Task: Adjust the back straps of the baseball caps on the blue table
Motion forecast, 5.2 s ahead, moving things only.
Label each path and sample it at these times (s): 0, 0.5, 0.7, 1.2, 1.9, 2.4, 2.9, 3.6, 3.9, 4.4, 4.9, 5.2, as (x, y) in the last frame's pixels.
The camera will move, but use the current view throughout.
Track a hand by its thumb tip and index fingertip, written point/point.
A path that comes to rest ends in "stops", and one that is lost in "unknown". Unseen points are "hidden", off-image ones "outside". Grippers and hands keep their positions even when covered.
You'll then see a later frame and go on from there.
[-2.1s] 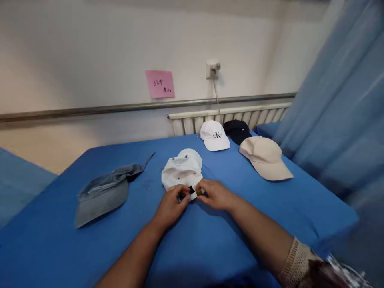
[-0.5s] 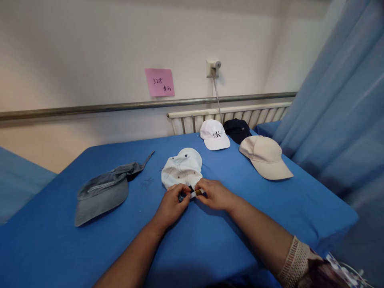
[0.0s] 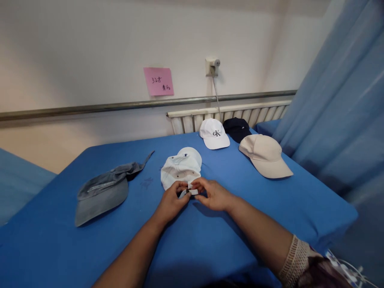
left hand: (192, 193)/(189, 187) (189, 188)/(185, 186) (194, 195)/(190, 188) (195, 196)/(193, 187) (194, 195)/(193, 189) (191, 193)/(189, 186) (190, 192)/(188, 191) (190, 191)/(189, 187) (190, 191)/(187, 182) (187, 189)/(184, 179) (187, 187)/(183, 183) (182, 188)/(182, 191)
right hand: (196, 199)/(190, 186) (201, 182)/(198, 181) (195, 193)/(194, 191) (200, 191)/(198, 192) (201, 184)/(205, 187) (196, 188)/(199, 181) (197, 191)/(196, 175) (193, 191)/(196, 175) (193, 191)/(196, 176) (194, 187)/(198, 173) (192, 191)/(195, 176) (192, 190)/(196, 175)

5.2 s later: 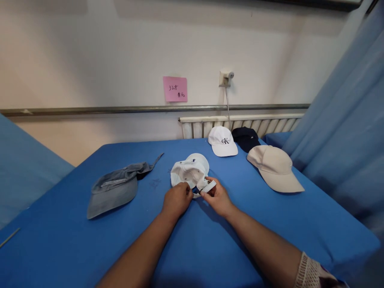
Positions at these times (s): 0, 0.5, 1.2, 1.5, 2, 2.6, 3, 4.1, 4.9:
left hand: (190, 191)/(189, 194) (205, 196)/(206, 197) (197, 192)/(195, 188) (195, 190)/(193, 187) (195, 184)/(197, 182) (197, 185)/(196, 184) (198, 186)/(196, 188) (198, 187)/(195, 191) (197, 187)/(195, 192)
right hand: (200, 194)/(204, 179) (203, 186)/(207, 177) (200, 189)/(207, 179) (197, 189)/(205, 180) unknown

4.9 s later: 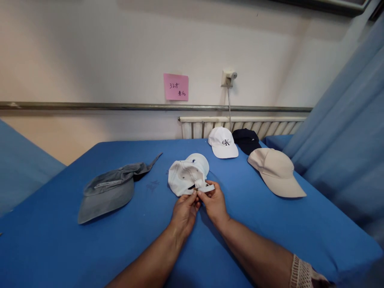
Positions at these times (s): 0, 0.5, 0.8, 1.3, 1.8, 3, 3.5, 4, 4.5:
light blue baseball cap: (188, 175) (188, 175) (188, 175) (185, 173) (188, 172) (191, 166) stops
left hand: (198, 191)/(195, 195) (199, 190)/(197, 196) (198, 190)/(197, 195) (189, 189)/(189, 185) (190, 192)/(190, 185) (182, 183)/(181, 180) (191, 188)/(189, 183) (182, 183)/(186, 179) (185, 187)/(189, 182)
right hand: (198, 191)/(205, 183) (198, 192)/(205, 184) (198, 191)/(204, 183) (204, 186)/(206, 183) (204, 183)/(204, 185) (202, 174)/(204, 176) (201, 180)/(206, 181) (195, 182)/(195, 180) (195, 184)/(195, 176)

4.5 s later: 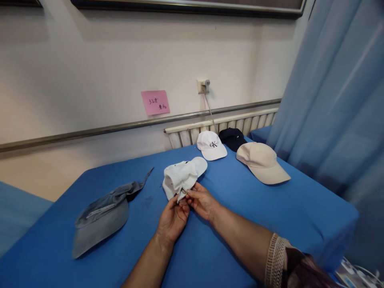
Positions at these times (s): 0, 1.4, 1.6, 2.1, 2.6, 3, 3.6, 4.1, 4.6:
left hand: (180, 197)/(183, 192) (187, 198)/(187, 194) (188, 198)/(187, 194) (190, 198)/(191, 212) (186, 198)/(184, 194) (187, 197)/(185, 201) (185, 197)/(181, 200) (185, 198)/(183, 200) (186, 199)/(186, 198)
right hand: (186, 192)/(186, 184) (192, 194)/(197, 193) (191, 191)/(197, 192) (193, 189)/(199, 189) (189, 192)/(196, 193) stops

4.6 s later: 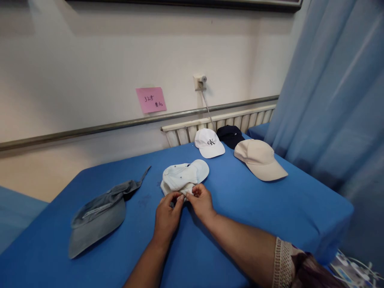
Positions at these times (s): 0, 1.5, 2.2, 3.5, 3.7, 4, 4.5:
left hand: (183, 197)/(183, 196) (184, 198)/(186, 188) (178, 197)/(181, 195) (177, 195)/(179, 190) (178, 195)/(179, 190) (180, 198)/(180, 193) (187, 202)/(189, 197)
right hand: (187, 194)/(192, 193) (190, 187)/(195, 189) (188, 198)/(181, 191) (193, 192)/(189, 192) stops

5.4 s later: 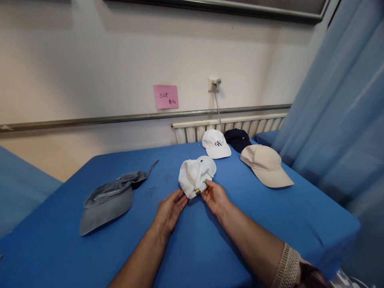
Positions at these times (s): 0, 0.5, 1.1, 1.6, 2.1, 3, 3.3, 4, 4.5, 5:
light blue baseball cap: (196, 175) (193, 177) (192, 180) (190, 182) (194, 182) (195, 188) (191, 187) (187, 194) (190, 195) (187, 199)
left hand: (182, 192)/(180, 190) (176, 194)/(178, 184) (173, 193)/(175, 184) (171, 191)/(172, 187) (180, 189)/(178, 189) (181, 190)/(179, 189) (173, 187)/(170, 188) (173, 188)/(173, 183) (181, 189)/(178, 187) (173, 187)/(173, 185)
right hand: (204, 180)/(204, 179) (203, 183)/(204, 180) (203, 189)/(202, 183) (203, 188)/(202, 184) unknown

